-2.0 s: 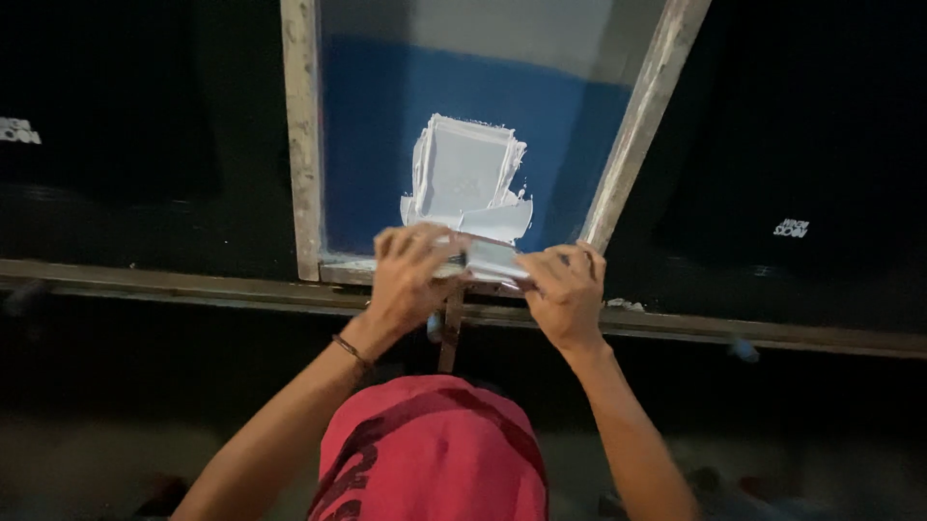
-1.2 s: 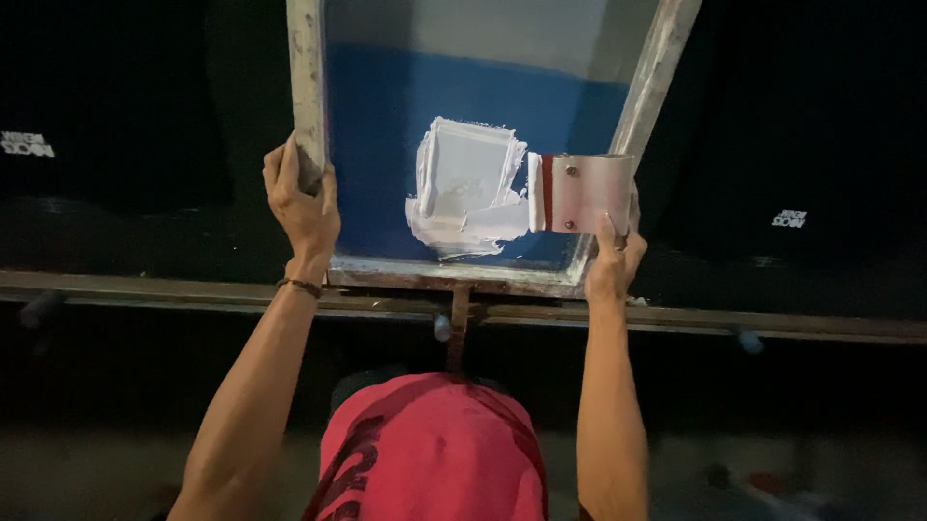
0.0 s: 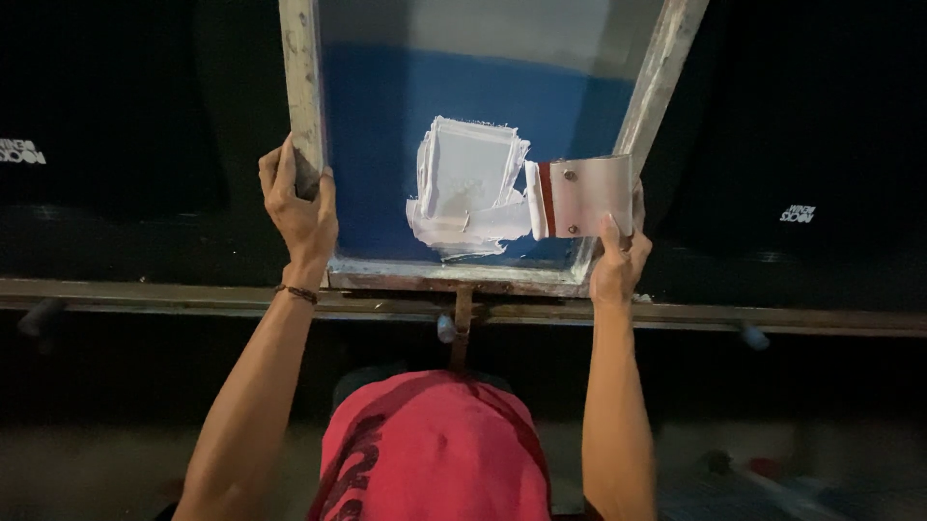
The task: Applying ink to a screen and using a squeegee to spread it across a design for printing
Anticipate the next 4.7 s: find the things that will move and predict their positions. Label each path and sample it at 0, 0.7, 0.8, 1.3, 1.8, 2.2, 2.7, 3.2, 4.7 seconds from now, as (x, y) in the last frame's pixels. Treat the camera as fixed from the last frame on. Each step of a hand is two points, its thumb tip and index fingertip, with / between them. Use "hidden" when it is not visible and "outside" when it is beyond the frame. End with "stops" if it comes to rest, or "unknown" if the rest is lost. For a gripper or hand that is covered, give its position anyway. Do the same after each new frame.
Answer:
metal squeegee with red blade: (581, 198) (485, 186) (472, 178) (460, 246) (470, 211) (462, 196) (455, 245) (471, 175) (579, 199)
left hand: (321, 167)/(288, 131) (434, 201)/(437, 163) (445, 198)/(453, 174) (426, 261)/(435, 254) (440, 228)/(445, 221) (430, 212)/(431, 205) (424, 266)/(428, 254) (442, 193)/(445, 186) (315, 175)/(287, 145)
right hand: (606, 211)/(621, 186) (498, 207)/(514, 193) (489, 195)/(501, 183) (481, 256)/(486, 253) (495, 230)/(498, 222) (491, 205)/(496, 203) (482, 258)/(480, 250) (499, 192)/(500, 185) (607, 216)/(613, 196)

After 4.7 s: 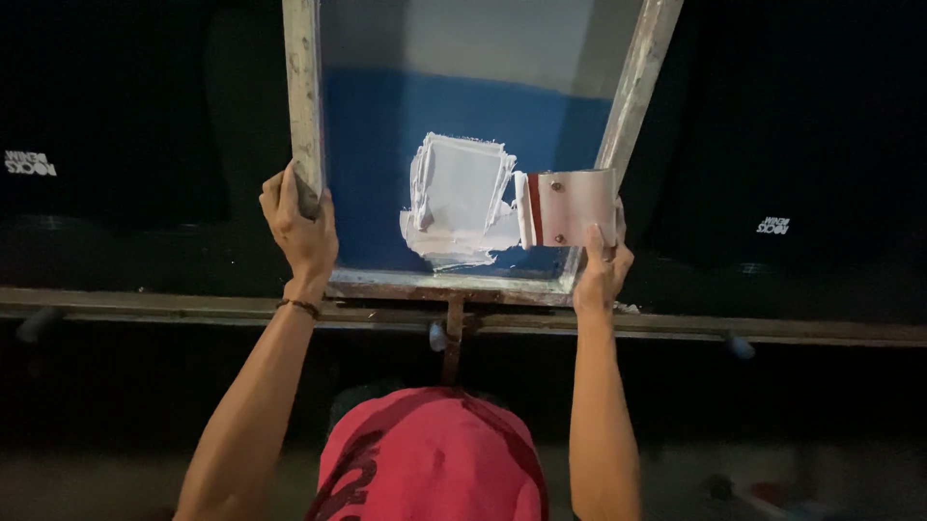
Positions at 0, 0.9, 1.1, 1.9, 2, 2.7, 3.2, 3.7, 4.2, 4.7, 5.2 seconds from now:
screen printing frame with blue mesh: (468, 123) (474, 100) (476, 96) (470, 103) (473, 101) (477, 92) (478, 85) (485, 88) (477, 94) (473, 109) (468, 121)
metal squeegee with red blade: (566, 208) (593, 208) (590, 209) (578, 211) (579, 211) (581, 213) (580, 212) (588, 215) (585, 217) (587, 213) (579, 218)
right hand: (593, 224)/(598, 206) (618, 221)/(639, 222) (612, 225)/(641, 217) (593, 222)/(611, 208) (597, 222)/(608, 210) (599, 223)/(604, 216) (594, 221)/(607, 213) (615, 229)/(627, 223) (613, 227)/(611, 225) (612, 228)/(626, 219) (603, 227)/(602, 221)

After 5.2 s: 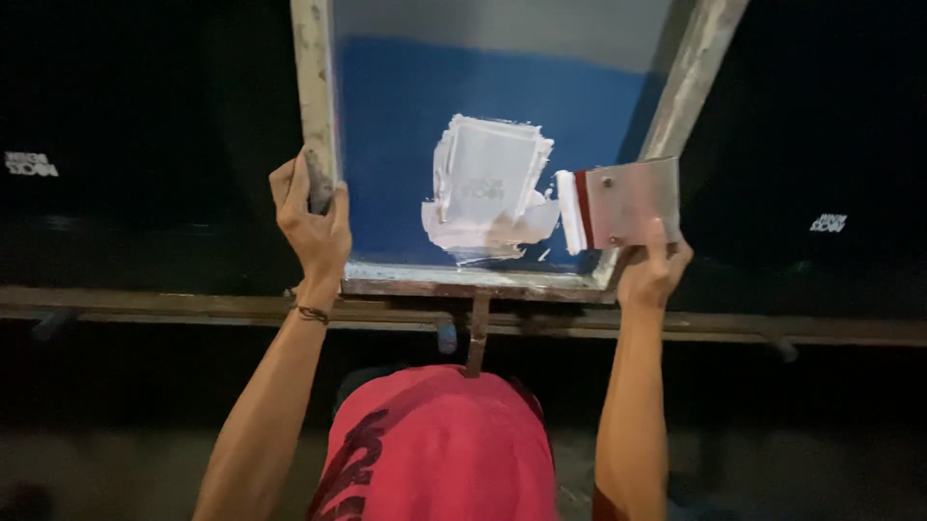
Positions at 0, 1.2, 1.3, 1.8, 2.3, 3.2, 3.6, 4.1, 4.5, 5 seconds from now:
metal squeegee with red blade: (621, 205) (611, 207) (612, 204) (611, 207) (585, 203) (487, 195) (479, 254) (488, 206) (482, 250) (484, 216)
left hand: (336, 185)/(303, 152) (331, 179)/(298, 148) (330, 180)/(296, 147) (329, 181)/(297, 149) (346, 179)/(283, 146) (464, 210)/(467, 207) (445, 266)/(456, 255) (449, 230)/(465, 218) (446, 267)/(458, 252) (451, 231)/(460, 224)
right hand: (650, 217)/(647, 209) (639, 209)/(632, 203) (643, 214)/(638, 209) (639, 202)/(644, 206) (605, 220)/(636, 179) (513, 214)/(520, 208) (507, 263)/(511, 259) (510, 229)/(520, 218) (510, 260)/(515, 254) (503, 237)/(513, 226)

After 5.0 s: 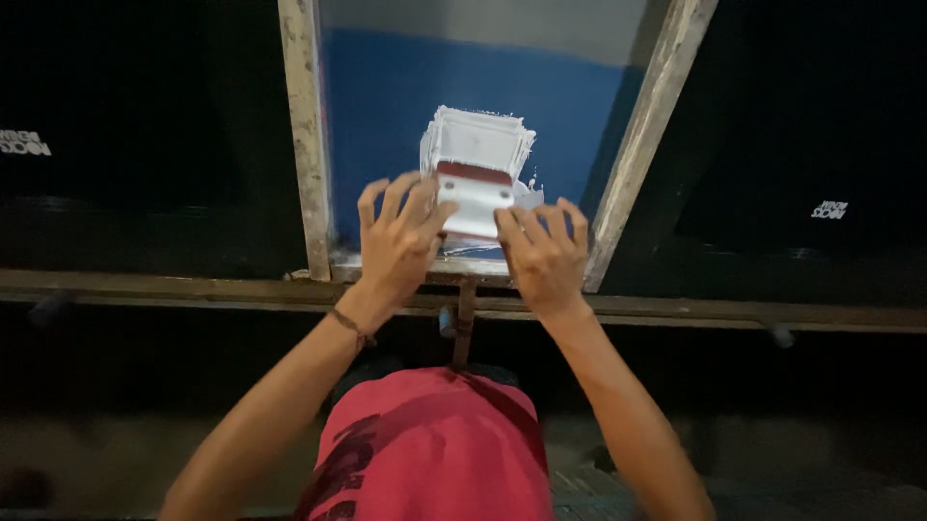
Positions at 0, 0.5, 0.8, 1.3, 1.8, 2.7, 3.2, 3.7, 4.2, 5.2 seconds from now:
screen printing frame with blue mesh: (484, 101) (484, 101) (484, 101) (484, 101) (484, 98) (487, 92) (480, 89) (486, 81) (486, 78) (491, 59)
metal squeegee with red blade: (472, 203) (476, 199) (481, 171) (467, 246) (575, 209) (597, 198) (599, 201) (602, 200) stops
left hand: (441, 217)/(448, 210) (446, 215)/(456, 201) (448, 199)/(458, 180) (435, 276)/(446, 252) (338, 183)/(296, 149) (322, 173)/(289, 143) (321, 177)/(291, 145) stops
right hand: (490, 223)/(500, 213) (507, 212)/(514, 208) (503, 193)/(513, 187) (497, 260)/(498, 252) (598, 233)/(595, 230) (617, 209)/(618, 219) (619, 201)/(607, 202) (626, 222)/(622, 208) (627, 224)/(633, 218) (630, 220)/(636, 207)

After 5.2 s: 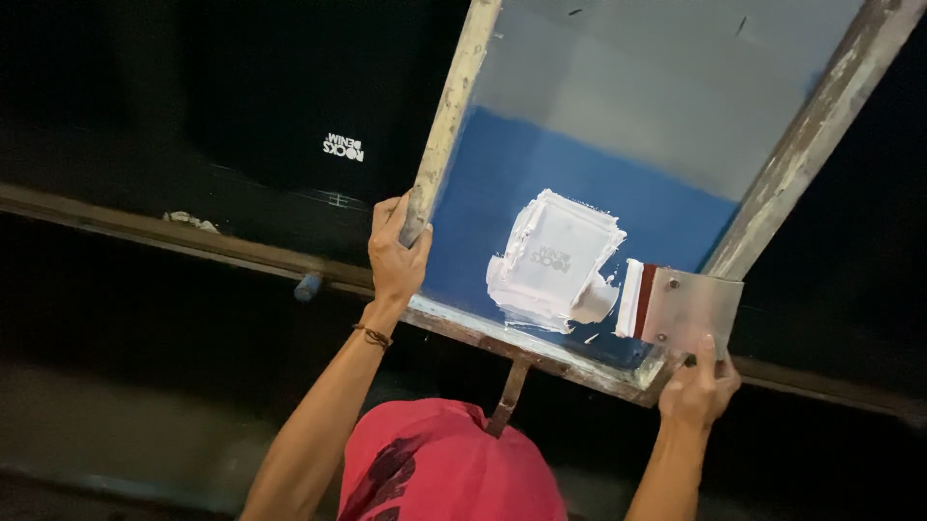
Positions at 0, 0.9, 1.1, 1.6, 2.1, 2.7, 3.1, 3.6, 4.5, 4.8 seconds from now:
screen printing frame with blue mesh: (605, 161) (605, 159) (603, 163) (599, 181) (593, 190) (588, 198) stops
metal squeegee with red blade: (681, 308) (679, 306) (680, 306) (679, 303) (678, 308) (670, 314) (667, 314) (670, 314) (639, 300) (579, 259)
left hand: (423, 223)/(407, 188) (426, 223)/(411, 186) (426, 222)/(411, 188) (428, 224)/(414, 189) (430, 225)/(420, 191) (429, 229)/(418, 194) (430, 230)/(419, 192) (428, 223)/(420, 189) (463, 237)/(435, 192) (538, 270)/(564, 243)
right hand: (703, 335)/(709, 324) (705, 332)/(697, 324) (702, 328)/(704, 320) (709, 326)/(699, 325) (706, 326)/(700, 335) (699, 331)/(692, 321) (695, 328)/(685, 322) (700, 329)/(689, 325) (657, 321)/(690, 299) (589, 286)/(602, 272)

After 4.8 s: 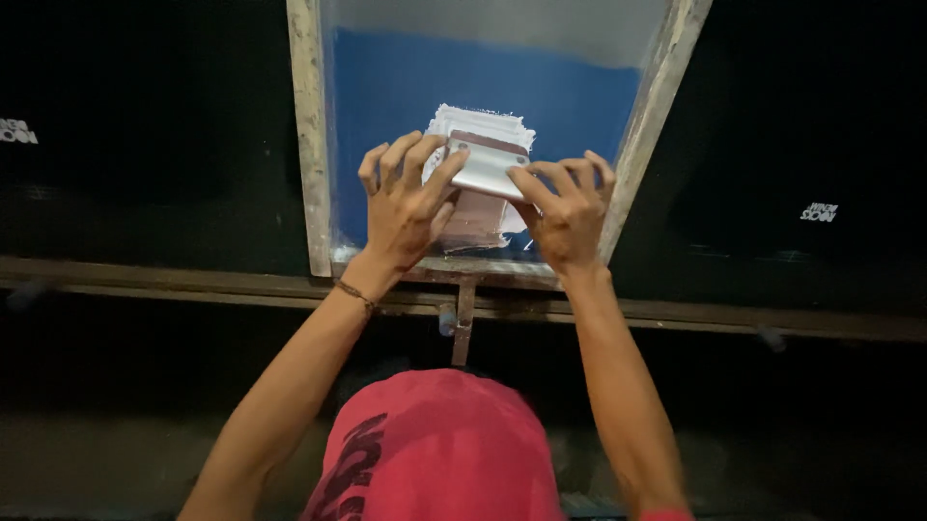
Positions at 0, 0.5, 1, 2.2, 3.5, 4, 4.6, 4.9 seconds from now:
metal squeegee with red blade: (485, 166) (462, 231) (477, 175) (462, 238) (482, 238) (573, 196) (584, 192) (586, 195)
left hand: (452, 189)/(462, 153) (434, 260)/(440, 242) (450, 195)/(453, 186) (430, 271)/(440, 247) (435, 244)/(429, 215) (342, 183)/(293, 146) (329, 172)/(300, 140) (327, 170)/(300, 137)
right hand: (501, 192)/(511, 174) (489, 249)/(486, 239) (506, 198)/(506, 189) (492, 257)/(489, 246) (507, 253)/(508, 243) (600, 218)/(599, 204) (613, 202)/(613, 187) (620, 204)/(613, 198)

